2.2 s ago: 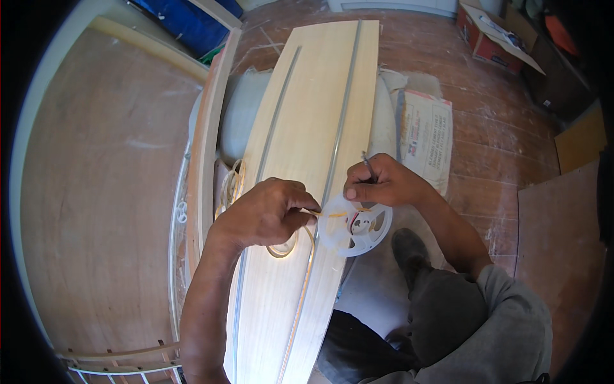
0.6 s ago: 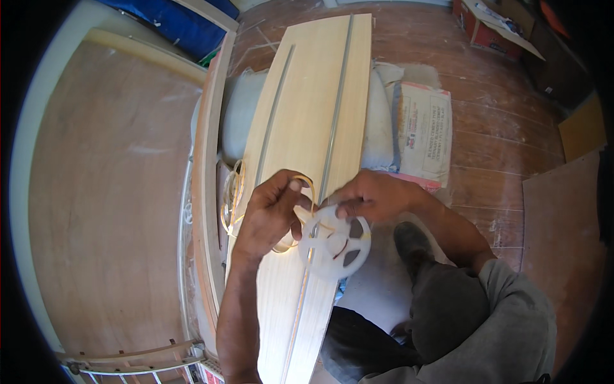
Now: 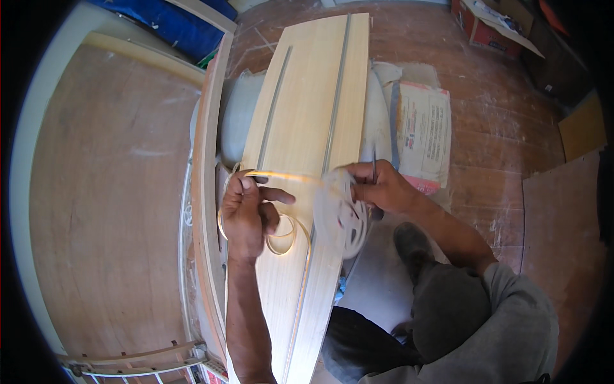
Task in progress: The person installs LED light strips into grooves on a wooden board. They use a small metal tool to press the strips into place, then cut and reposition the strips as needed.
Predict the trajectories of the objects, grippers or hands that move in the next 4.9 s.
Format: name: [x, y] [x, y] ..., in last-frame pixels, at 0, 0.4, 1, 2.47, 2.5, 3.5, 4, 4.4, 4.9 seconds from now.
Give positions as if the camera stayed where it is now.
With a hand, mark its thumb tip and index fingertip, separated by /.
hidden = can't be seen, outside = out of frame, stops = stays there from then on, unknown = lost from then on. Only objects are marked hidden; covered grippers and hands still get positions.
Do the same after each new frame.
white plastic reel: [343, 215] [323, 209] [338, 221] [346, 206] [349, 212] [358, 234] [375, 252] [379, 247] [374, 249]
yellow LED light strip: [273, 213] [266, 201] [267, 216] [276, 214] [279, 216] [263, 206] [241, 204] [240, 189] [247, 194]
screwdriver with black and yellow handle: [374, 168] [350, 174] [356, 215] [368, 195] [366, 198] [383, 210] [382, 230] stops
left hand: [246, 177]/[263, 177] [227, 173]/[251, 168] [216, 192]/[231, 186] [292, 222]/[292, 216] [290, 219]/[290, 215] [216, 184]/[229, 192] [131, 123]/[122, 132] [251, 209]/[239, 192] [184, 54]/[183, 56]
right hand: [345, 199]/[332, 181] [336, 194]/[324, 168] [355, 208]/[337, 196] [358, 184]/[349, 174] [359, 190]/[347, 180] [368, 227]/[361, 216] [380, 252]/[376, 238] [383, 247]/[380, 235] [387, 245]/[384, 231]

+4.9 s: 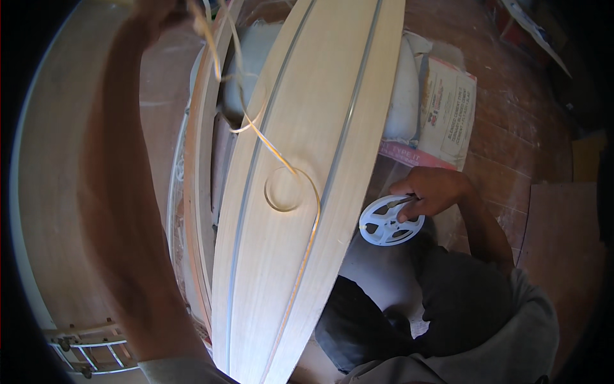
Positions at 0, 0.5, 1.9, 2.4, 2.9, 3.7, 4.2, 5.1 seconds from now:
white plastic reel: [391, 220] [396, 203] hidden hidden [410, 139] stops
yellow LED light strip: [264, 139] [293, 89] [309, 125] [311, 122] [339, 132] [335, 133] [351, 134] [354, 130]
screwdriver with black and yellow handle: [409, 200] [424, 187] [367, 175] [346, 162] [364, 103] [387, 138] [387, 191] [397, 200]
left hand: outside [274, 134]/[254, 120] [330, 226]/[314, 212] [325, 238]/[317, 232] [324, 238]/[317, 234] [341, 168]/[334, 163] [351, 172]/[349, 157] [354, 166]/[350, 158]
right hand: [409, 218]/[407, 203] [413, 206]/[411, 194] [358, 178]/[349, 169] [342, 171]/[336, 168] [348, 133]/[343, 107] [368, 157]/[375, 138] [379, 202]/[376, 187] [387, 212]/[347, 205]

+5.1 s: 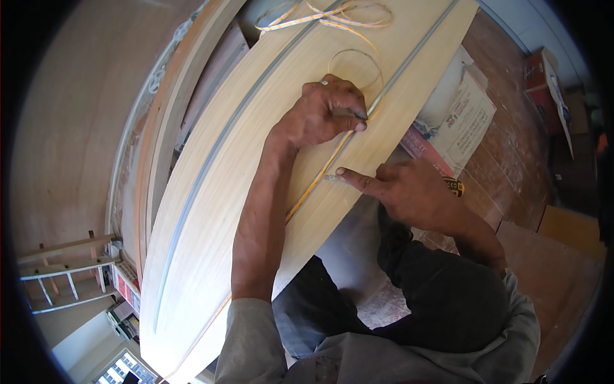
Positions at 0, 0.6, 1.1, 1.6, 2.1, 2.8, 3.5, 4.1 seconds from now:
yellow LED light strip: [378, 91] [378, 96] [382, 91] [385, 85] [384, 80] stops
screwdriver with black and yellow handle: [403, 182] [398, 182] [408, 177] [410, 172] [410, 177] [407, 174] [407, 163] [412, 171]
right hand: [385, 192]/[344, 171] [381, 191]/[341, 169] [370, 186]/[342, 161] [371, 185]/[342, 162] [368, 181]/[348, 165] [379, 183]/[342, 165] [367, 176]/[355, 166] [368, 175]/[351, 156]

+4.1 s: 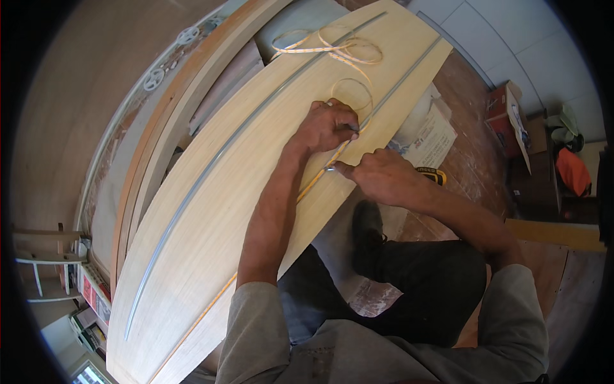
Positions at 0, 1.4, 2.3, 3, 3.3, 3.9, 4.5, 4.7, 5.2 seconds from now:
screwdriver with black and yellow handle: [393, 174] [396, 171] [399, 164] [410, 168] [404, 173] [399, 172] [398, 155] [402, 169] [398, 169]
right hand: [359, 176]/[345, 162] [355, 173]/[355, 170] [366, 162]/[356, 158] [379, 164]/[364, 155] [378, 173]/[360, 163] [371, 171]/[356, 156] [361, 165]/[356, 160] [367, 168]/[357, 157] [365, 171]/[353, 158]

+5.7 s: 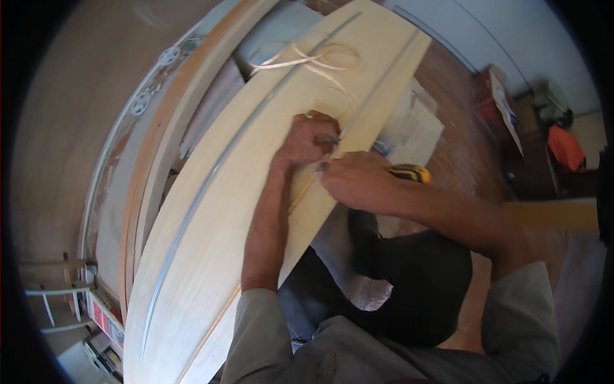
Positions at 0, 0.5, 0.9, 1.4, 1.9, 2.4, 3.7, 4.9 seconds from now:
yellow LED light strip: [351, 106] [341, 106] [341, 106] [337, 103] [338, 102] [338, 103] [345, 42] [282, 98]
screwdriver with black and yellow handle: [382, 172] [383, 170] [379, 171] [386, 166] [382, 168] [389, 161] [387, 47] [372, 99]
left hand: [329, 150]/[331, 142] [326, 145]/[328, 138] [329, 147]/[329, 139] [326, 143]/[329, 134] [324, 146]/[328, 136] [324, 142]/[328, 132] [321, 148]/[333, 131] [279, 176]/[262, 156]
right hand: [333, 183]/[336, 182] [350, 171]/[335, 158] [344, 173]/[338, 165] [349, 166]/[346, 161] [343, 170]/[342, 168] [355, 162]/[350, 160] [377, 24]/[381, 24] [359, 101]/[361, 100]

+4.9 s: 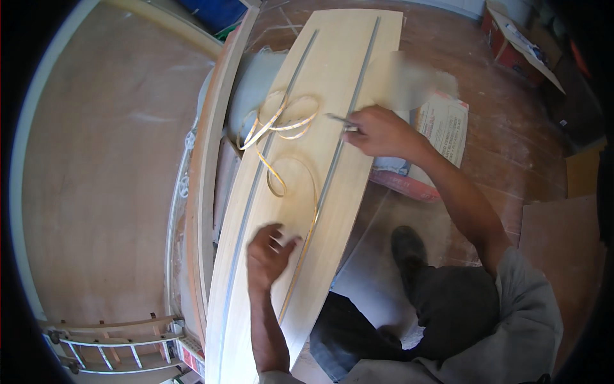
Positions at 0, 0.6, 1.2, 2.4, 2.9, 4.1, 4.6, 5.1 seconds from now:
yellow LED light strip: [276, 163] [265, 139] [309, 181] [309, 148] [324, 134] [331, 150] [327, 146] [324, 149]
screwdriver with black and yellow handle: [363, 126] [385, 24] hidden [416, 250] [417, 246] [376, 223] [373, 220] [374, 212]
left hand: [295, 236]/[276, 222] [223, 67]/[222, 55] [297, 153]/[261, 140] [327, 175]/[316, 157] [335, 165]/[328, 144] [329, 203]/[322, 198] [331, 200]/[325, 197] [334, 197]/[327, 194]
right hand: [348, 136]/[352, 131] outside [357, 66]/[359, 62] [405, 239]/[399, 237] [405, 243]/[401, 240] [366, 233]/[333, 219] [356, 231]/[331, 215] [358, 224]/[331, 212]

